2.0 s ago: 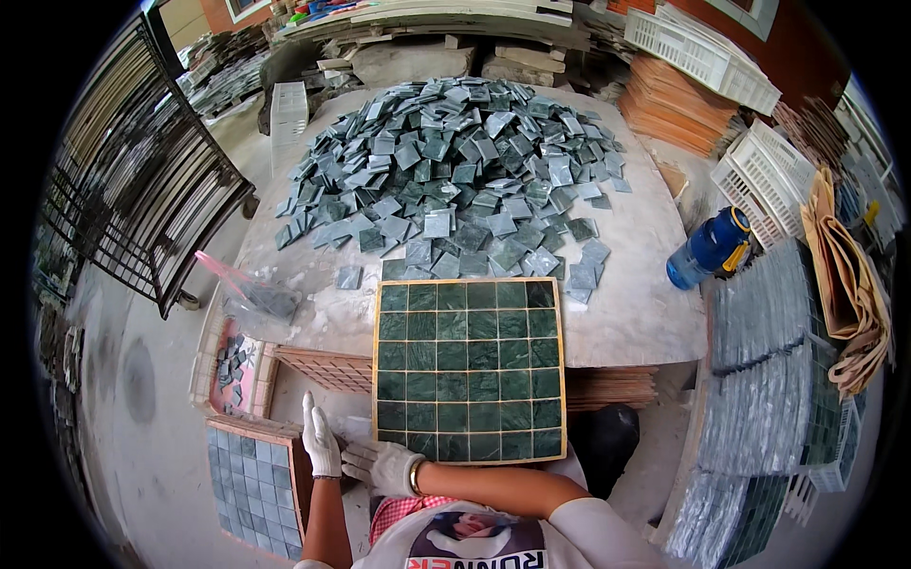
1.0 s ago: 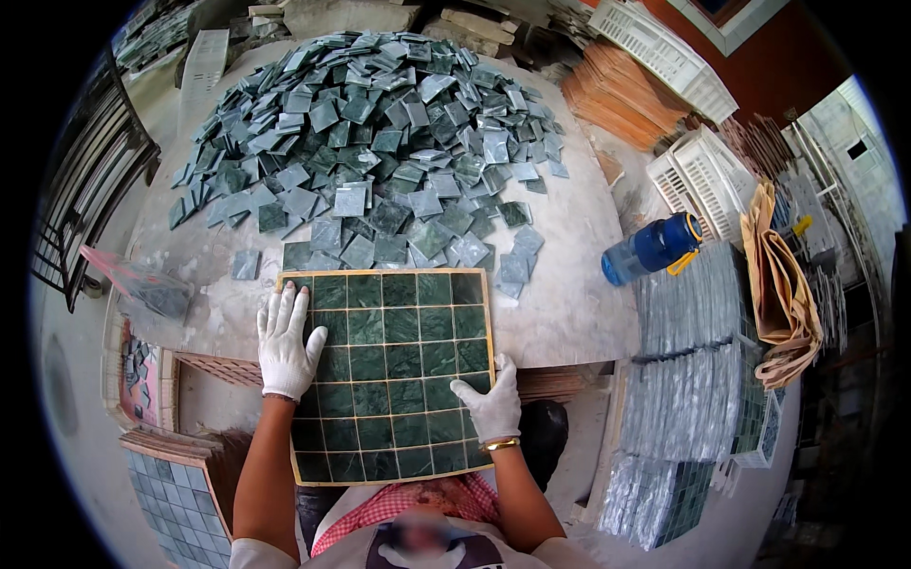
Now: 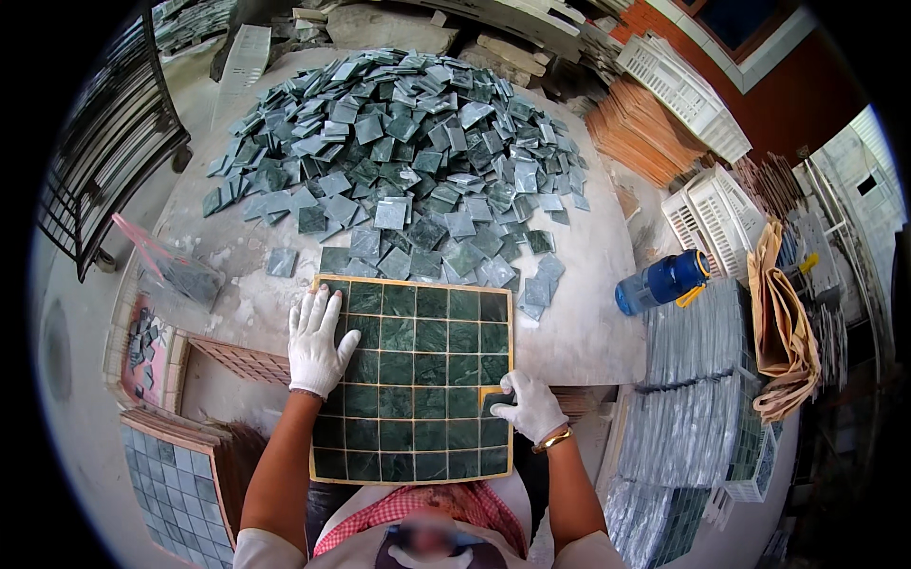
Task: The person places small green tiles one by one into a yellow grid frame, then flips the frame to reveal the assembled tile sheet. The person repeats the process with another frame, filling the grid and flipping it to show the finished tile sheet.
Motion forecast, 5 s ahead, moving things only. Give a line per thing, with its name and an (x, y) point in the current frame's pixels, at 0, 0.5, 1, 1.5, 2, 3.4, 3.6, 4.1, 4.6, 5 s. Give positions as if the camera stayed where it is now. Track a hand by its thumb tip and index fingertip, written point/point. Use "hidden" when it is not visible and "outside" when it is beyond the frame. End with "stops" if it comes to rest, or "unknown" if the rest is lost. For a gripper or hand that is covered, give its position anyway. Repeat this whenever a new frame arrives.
small dark green tile: (497, 403) (320, 395) hidden hidden hidden hidden hidden hidden hidden hidden
small green tile: (531, 309) (531, 309) (531, 309) (540, 303) (493, 398) stops
left hand: (354, 333)/(334, 294) (330, 400)/(333, 394) (191, 393)/(202, 388) (225, 417)/(232, 414) (257, 423)/(263, 419) (370, 422)/(347, 378) (409, 420)/(394, 375) (437, 448)/(416, 396) (481, 508)/(504, 462) (515, 497)/(538, 466)
right hand: (496, 407)/(507, 393) (500, 412)/(496, 395) (538, 315)/(547, 296) (543, 306)/(549, 287) (496, 380)/(493, 373) (524, 432)/(525, 421) (482, 442)/(497, 428) (493, 447)/(490, 434) (534, 438)/(520, 432) (541, 440)/(523, 431)

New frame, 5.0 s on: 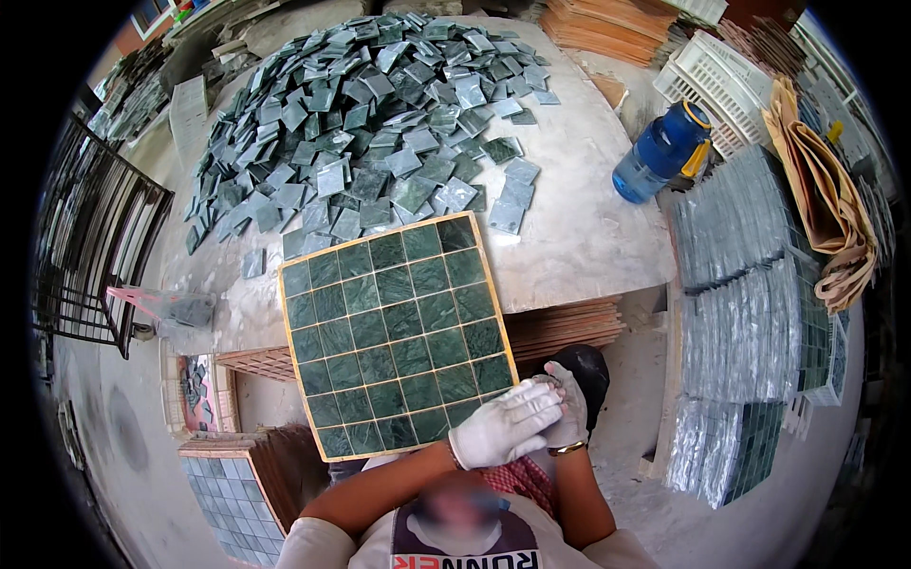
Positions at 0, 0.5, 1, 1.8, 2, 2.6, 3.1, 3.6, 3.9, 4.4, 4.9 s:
orange backing board: (256, 364) (256, 364) (256, 364) (275, 361) (273, 365) (269, 380) (291, 386) (221, 434) (204, 501) (308, 392) (352, 322)
left hand: (541, 445)/(559, 404) (575, 474)/(601, 433) (526, 463)/(533, 450) (316, 340)/(290, 335) (319, 339)/(289, 336) (304, 372)/(283, 365) (297, 378)/(301, 380) (203, 451)/(204, 438) outside/(196, 564) (251, 431)/(262, 426) (261, 395)/(288, 384)
right hand: (568, 371)/(548, 364) (598, 369)/(568, 358) (609, 358)/(580, 350) (604, 356)/(586, 352) (600, 364)/(576, 352) (594, 360)/(573, 354) (584, 371)/(568, 362) (563, 359)/(562, 356) (488, 334)/(484, 343) (473, 394)/(477, 396) (614, 440)/(538, 368)

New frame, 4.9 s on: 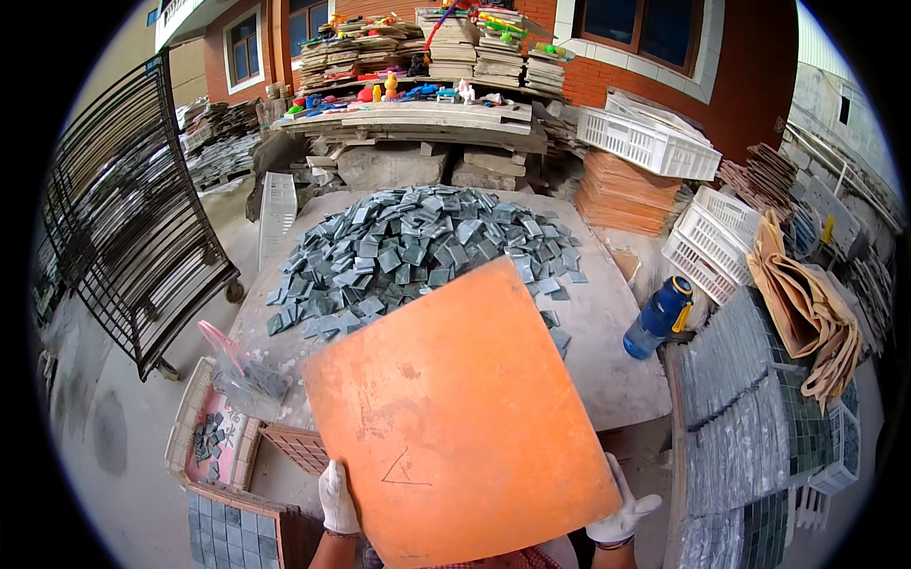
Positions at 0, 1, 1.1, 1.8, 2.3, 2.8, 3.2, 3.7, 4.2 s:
orange backing board: (458, 415) (456, 443) (455, 444) (454, 446) (450, 561) (450, 556) (452, 556) hidden hidden
left hand: (332, 462)/(353, 461) (373, 465)/(359, 482) (375, 468)/(358, 485) (387, 447)/(392, 445) (356, 471)/(358, 446) (352, 446)/(359, 431) (391, 410)/(390, 394) (384, 483)/(376, 456) (327, 522)/(336, 499)
right hand: (626, 505)/(571, 467) (526, 431)/(547, 440) (524, 432)/(548, 441) (526, 451)/(526, 453) (542, 443)/(534, 428) (539, 418)/(533, 407) (513, 401)/(514, 390) (518, 463)/(521, 439) (593, 481)/(570, 465)

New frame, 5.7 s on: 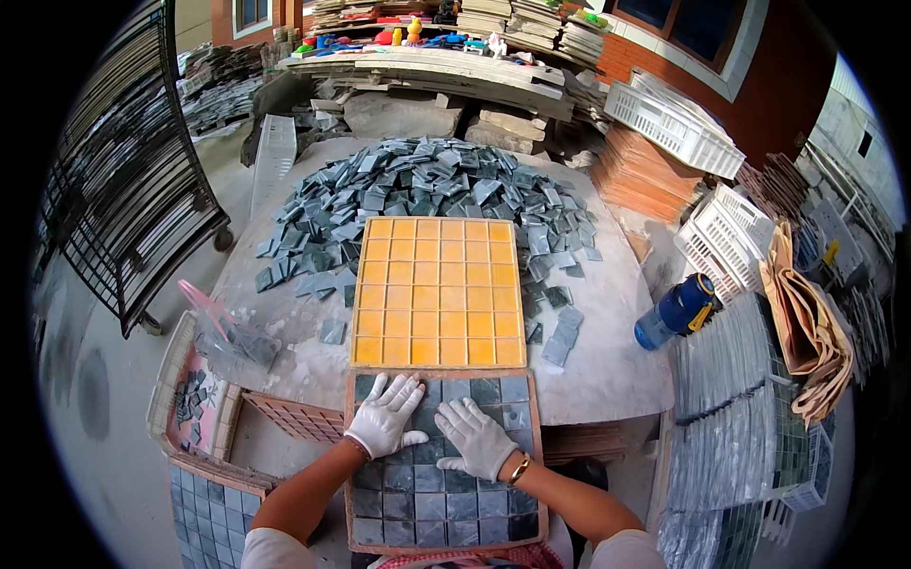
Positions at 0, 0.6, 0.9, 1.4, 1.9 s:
left hand: (428, 439)/(419, 386) (395, 409)/(377, 365) (398, 412)/(378, 367) (411, 424)/(399, 382) (406, 487)/(388, 438)
right hand: (440, 463)/(442, 414) (485, 430)/(500, 385) (452, 437)/(462, 389) (421, 452)/(422, 407) (480, 518)/(483, 465)

